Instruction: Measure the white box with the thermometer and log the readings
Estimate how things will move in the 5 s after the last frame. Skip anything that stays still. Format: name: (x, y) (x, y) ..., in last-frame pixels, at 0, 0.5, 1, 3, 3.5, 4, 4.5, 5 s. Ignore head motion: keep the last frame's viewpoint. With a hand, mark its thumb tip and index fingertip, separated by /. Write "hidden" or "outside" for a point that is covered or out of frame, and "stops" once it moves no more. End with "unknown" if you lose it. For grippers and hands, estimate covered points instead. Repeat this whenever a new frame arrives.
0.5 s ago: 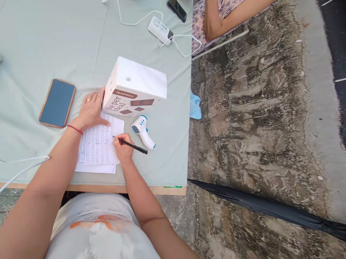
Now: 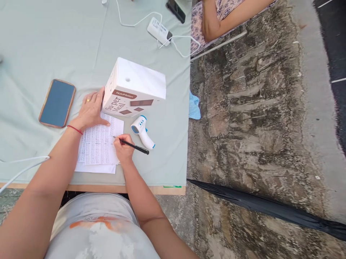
black pen: (132, 145) (133, 152) (111, 147) (111, 147) (111, 148) (135, 148) (128, 147) (128, 147)
white and blue infrared thermometer: (142, 132) (142, 132) (140, 129) (137, 118) (144, 134) stops
white Super Meal box: (134, 89) (134, 89) (127, 79) (127, 81) (134, 90) stops
left hand: (109, 126)/(104, 88) (107, 112)/(105, 87) (106, 97)/(97, 85) (106, 103)/(103, 88) (105, 112)/(106, 92) (106, 121)/(107, 91) stops
right hand: (116, 138)/(117, 140) (125, 138)/(122, 137) (135, 137)/(141, 128) (129, 126)/(132, 122) (124, 141)/(121, 139) (118, 140)/(120, 140) (112, 140)/(112, 142) (112, 141)/(113, 142)

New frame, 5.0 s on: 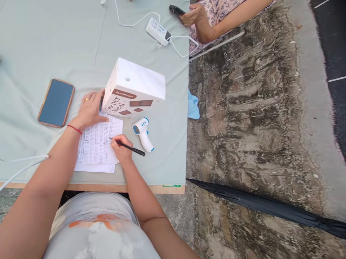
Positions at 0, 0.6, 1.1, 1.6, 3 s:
black pen: (128, 146) (129, 146) (130, 146) (128, 146) (121, 143)
left hand: (107, 121)/(106, 91) (107, 121)/(106, 90) (107, 121)/(106, 90) (106, 121)/(106, 90) (100, 120)/(95, 92)
right hand: (112, 140)/(112, 142) (113, 140)/(114, 142) (114, 140)/(115, 142) (113, 140)/(113, 141) (129, 136)/(123, 126)

